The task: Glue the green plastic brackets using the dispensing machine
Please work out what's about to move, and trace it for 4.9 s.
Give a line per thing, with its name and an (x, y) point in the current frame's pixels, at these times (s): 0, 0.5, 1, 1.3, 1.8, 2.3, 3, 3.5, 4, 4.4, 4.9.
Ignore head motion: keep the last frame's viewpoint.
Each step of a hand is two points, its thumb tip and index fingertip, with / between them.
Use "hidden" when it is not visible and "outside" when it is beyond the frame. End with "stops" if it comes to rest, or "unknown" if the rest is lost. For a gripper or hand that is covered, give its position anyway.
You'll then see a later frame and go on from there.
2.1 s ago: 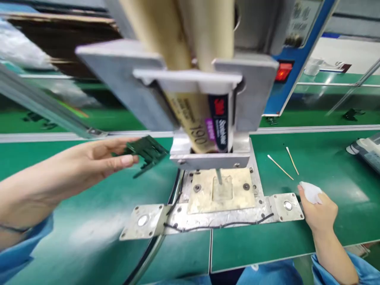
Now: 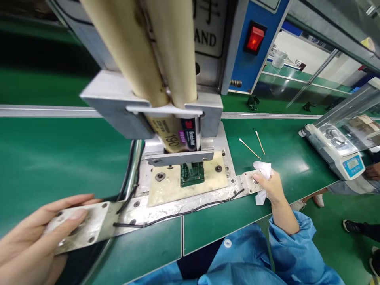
green plastic bracket: (192, 173) (192, 173) (192, 173) (192, 173) (192, 173) (192, 173) (192, 173) (192, 173) (192, 173) (192, 171) (180, 224)
right hand: (253, 175)/(255, 167) (256, 176)/(258, 169) (257, 175)/(259, 168) (256, 176)/(259, 170) (256, 176)/(259, 170) (259, 175)/(262, 169) (257, 175)/(260, 169) (258, 174)/(261, 169) stops

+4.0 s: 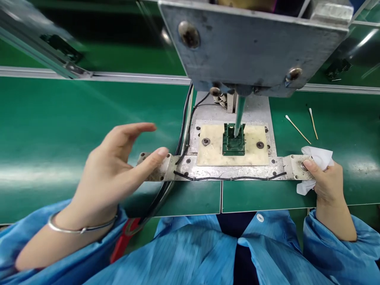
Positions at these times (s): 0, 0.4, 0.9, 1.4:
white wiping cloth: (316, 163) (315, 164) (315, 162) (262, 281)
green plastic bracket: (234, 140) (234, 140) (224, 186) outside

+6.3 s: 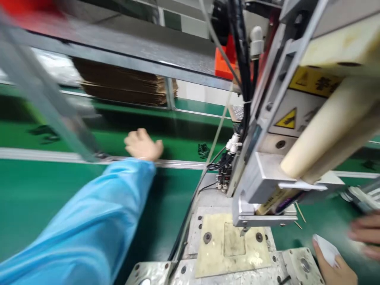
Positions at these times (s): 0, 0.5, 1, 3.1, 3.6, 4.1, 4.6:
white wiping cloth: (328, 251) (337, 255) (333, 252) (334, 254) (334, 255) (330, 249) (331, 250)
green plastic bracket: hidden hidden (132, 204) (163, 254) (161, 254) (176, 263) (238, 269)
right hand: (314, 252)/(318, 233) (273, 205)/(276, 192) (317, 241)/(325, 258) (317, 241)/(326, 261) (319, 243)/(328, 263) (316, 240)/(319, 246) (317, 242)/(322, 248)

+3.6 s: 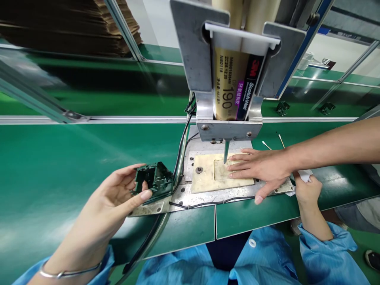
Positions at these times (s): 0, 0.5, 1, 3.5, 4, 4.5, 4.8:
white wiping cloth: (305, 176) (302, 173) (303, 174) (284, 174) (288, 180) (293, 180) (293, 180)
green plastic bracket: (154, 181) (169, 186) (222, 186) hidden (224, 167) stops
left hand: (151, 188)/(145, 167) (165, 194)/(162, 169) (227, 184)/(219, 173) unknown
right hand: (294, 170)/(298, 181) (292, 168)/(295, 173) (293, 170)/(296, 174) (272, 171)/(275, 162) (278, 174)/(280, 167) (282, 175)/(286, 169) (282, 175)/(286, 171)

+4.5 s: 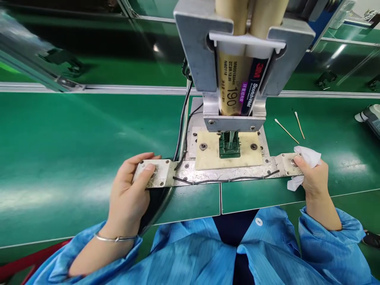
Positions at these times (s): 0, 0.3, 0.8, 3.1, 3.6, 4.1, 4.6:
white wiping cloth: (305, 163) (305, 163) (304, 162) hidden (304, 162) (292, 234) (251, 260)
green plastic bracket: (229, 144) (229, 144) (229, 144) (228, 144) (225, 166) (217, 258) (213, 278)
left hand: (154, 163)/(150, 156) (153, 163)/(150, 156) (155, 162)/(151, 155) (230, 159)/(221, 128) (235, 152)/(230, 153) (207, 221)/(251, 226) (221, 234)/(238, 250)

